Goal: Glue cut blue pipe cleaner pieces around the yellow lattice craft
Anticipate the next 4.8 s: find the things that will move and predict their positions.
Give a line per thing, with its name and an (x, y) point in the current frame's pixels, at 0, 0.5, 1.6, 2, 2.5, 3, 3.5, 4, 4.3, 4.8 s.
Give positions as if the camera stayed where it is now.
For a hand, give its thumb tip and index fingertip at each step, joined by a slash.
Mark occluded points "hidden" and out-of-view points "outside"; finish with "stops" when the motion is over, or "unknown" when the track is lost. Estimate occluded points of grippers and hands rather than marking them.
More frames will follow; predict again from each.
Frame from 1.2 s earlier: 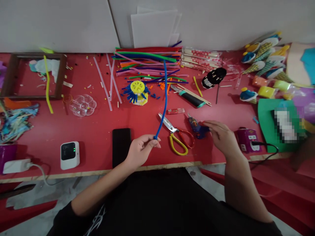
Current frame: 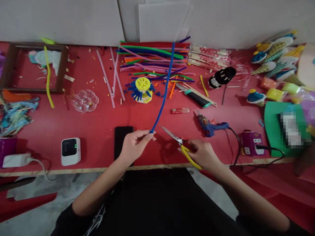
long blue pipe cleaner: (166, 90) (176, 109) (174, 118) (171, 115) (171, 115) (173, 124) (174, 112) (158, 113) stops
scissors with red and yellow handles: (181, 142) (186, 155) (183, 157) (181, 154) (193, 138) stops
bunch of short blue pipe cleaner pieces: (152, 132) (157, 139) (157, 143) (154, 142) (147, 131) (151, 135) (157, 140) hidden hidden hidden
left hand: (152, 135)/(155, 135) (157, 143)/(159, 143) (157, 147)/(158, 153) (155, 144)/(155, 149) (150, 134)/(151, 135) (156, 137)/(155, 140) (163, 143)/(159, 148) (163, 139)/(161, 141) (163, 136)/(162, 139) (163, 145)/(162, 146)
right hand: (181, 147)/(191, 151) (182, 166)/(192, 168) (178, 166)/(187, 169) (179, 160)/(188, 159) (177, 137)/(164, 133) (164, 139)/(161, 139) (164, 140)/(161, 140) (158, 143)/(154, 136) (158, 142)/(154, 134) (158, 151)/(151, 138)

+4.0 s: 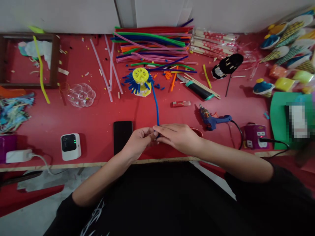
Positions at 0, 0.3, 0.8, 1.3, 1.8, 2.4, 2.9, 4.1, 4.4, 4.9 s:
long blue pipe cleaner: (157, 107) (158, 104) (156, 104) (161, 102) (157, 98) (165, 71) (171, 94) (177, 97) (164, 99) (164, 99)
scissors with red and yellow handles: (193, 132) (193, 132) (193, 132) (193, 132) (193, 132) (178, 147) (187, 151) (185, 150) (184, 151) (176, 141)
bunch of short blue pipe cleaner pieces: hidden hidden hidden hidden (160, 132) (150, 126) (154, 133) (157, 134) (157, 135) (145, 122)
left hand: (162, 133)/(160, 135) (162, 130)/(161, 133) (162, 140)/(161, 140) (167, 139)/(163, 137) (164, 136)/(159, 135) (153, 131)/(149, 130) (158, 138)/(152, 138) (160, 139)/(156, 139) (160, 139)/(155, 140) (150, 125)/(143, 127)
right hand: (157, 138)/(152, 130) (157, 136)/(153, 129) (157, 146)/(149, 133) (161, 141)/(153, 128) (168, 141)/(164, 130) (185, 152)/(186, 150) (186, 166)/(190, 155) (179, 158)/(190, 156) (178, 158)/(189, 158) (179, 137)/(175, 137)

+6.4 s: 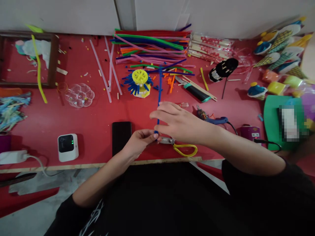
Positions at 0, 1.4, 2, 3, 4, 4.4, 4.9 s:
long blue pipe cleaner: (159, 100) (157, 92) (167, 98) (182, 99) (169, 88) (170, 86) (173, 100)
scissors with red and yellow handles: (174, 142) (175, 141) (187, 142) (181, 143) (174, 138) stops
bunch of short blue pipe cleaner pieces: (156, 132) (151, 128) (150, 131) (154, 133) (146, 125) (150, 127) (150, 127)
left hand: (161, 135)/(158, 137) (155, 132)/(153, 132) (154, 134)/(153, 134) (156, 136)/(159, 135) (151, 127)/(150, 128) (154, 129)/(153, 131) (155, 128)/(154, 130)
right hand: (158, 130)/(160, 130) (192, 145)/(188, 144) (186, 148)/(192, 149) (181, 150)/(189, 146) (180, 135)/(182, 136) (158, 100)/(157, 103) (159, 127)/(158, 127)

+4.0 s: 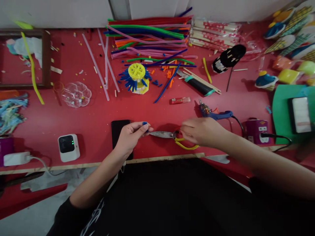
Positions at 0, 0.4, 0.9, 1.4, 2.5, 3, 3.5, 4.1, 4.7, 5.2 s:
long blue pipe cleaner: (168, 83) (169, 81) (172, 96) (170, 99) (153, 102) (151, 104) (149, 101) (166, 102) (173, 106) (169, 104)
scissors with red and yellow handles: (175, 136) (175, 136) (175, 136) (175, 136) (175, 136) (175, 136) (175, 137) (186, 142) stops
bunch of short blue pipe cleaner pieces: (145, 123) (149, 125) (149, 125) (152, 127) (153, 125) (150, 125) (147, 124) (154, 129) (156, 132) (155, 134)
left hand: (150, 125)/(149, 126) (154, 128)/(152, 129) (154, 126)/(154, 128) (158, 128)/(155, 133) (161, 126)/(159, 129) (160, 127)/(159, 129) (151, 127)/(153, 125) (156, 132)/(158, 131) (157, 136)/(160, 135) (157, 137)/(159, 141)
right hand: (181, 131)/(183, 133) (157, 96)/(157, 100) (158, 125)/(157, 125) (159, 124)/(154, 125) (156, 132)/(150, 125) (154, 135)/(149, 127) (189, 140)/(186, 139) (185, 149)/(189, 144) (184, 149)/(189, 144) (183, 150)/(191, 148)

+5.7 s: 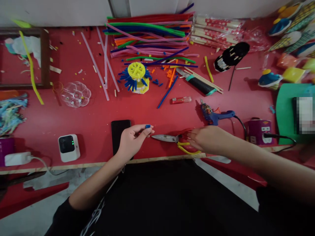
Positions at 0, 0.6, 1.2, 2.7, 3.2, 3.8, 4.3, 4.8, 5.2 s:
long blue pipe cleaner: (168, 92) (167, 99) (179, 111) (154, 110) (155, 110) (158, 98) (155, 101) (165, 108) (166, 112)
bunch of short blue pipe cleaner pieces: (148, 127) (149, 126) (158, 125) hidden hidden (151, 121) (145, 122) (151, 127) (152, 128)
left hand: (151, 129)/(152, 128) (154, 128)/(154, 129) (164, 127)/(162, 130) (164, 131)/(162, 134) (163, 132)/(162, 132) (153, 125)/(157, 123) (148, 126)/(150, 125) (155, 132)/(155, 131) (154, 133)/(156, 134)
right hand: (187, 139)/(192, 141) (159, 103)/(162, 107) (168, 124)/(166, 129) (159, 138)/(155, 129) (157, 137)/(153, 129) (164, 133)/(161, 120) (186, 142)/(187, 138) (179, 147)/(188, 144) (179, 147)/(190, 145)

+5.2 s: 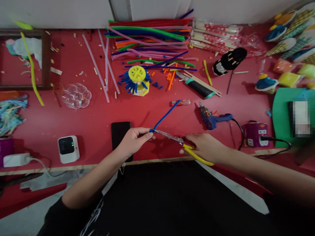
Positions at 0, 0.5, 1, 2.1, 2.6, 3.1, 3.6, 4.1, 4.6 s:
long blue pipe cleaner: (166, 114) (160, 119) (158, 94) (156, 127) (158, 121) (156, 112) (153, 111) (153, 111) (158, 112)
scissors with red and yellow handles: (183, 142) (182, 145) (179, 138) (174, 142) stops
left hand: (154, 135)/(156, 136) (154, 137)/(156, 141) (150, 133)/(152, 133) (153, 130)/(150, 132) (158, 133)/(155, 136) (154, 127)/(155, 128) (156, 128)/(156, 129) (154, 125)/(157, 127) (155, 128)/(158, 130)
right hand: (178, 149)/(189, 147) (179, 151)/(188, 151) (183, 145)/(186, 137) (159, 125)/(156, 127) (158, 128)/(157, 131) (151, 134)/(146, 123) (152, 133)/(143, 123) (152, 131)/(145, 122) (155, 135)/(148, 123)

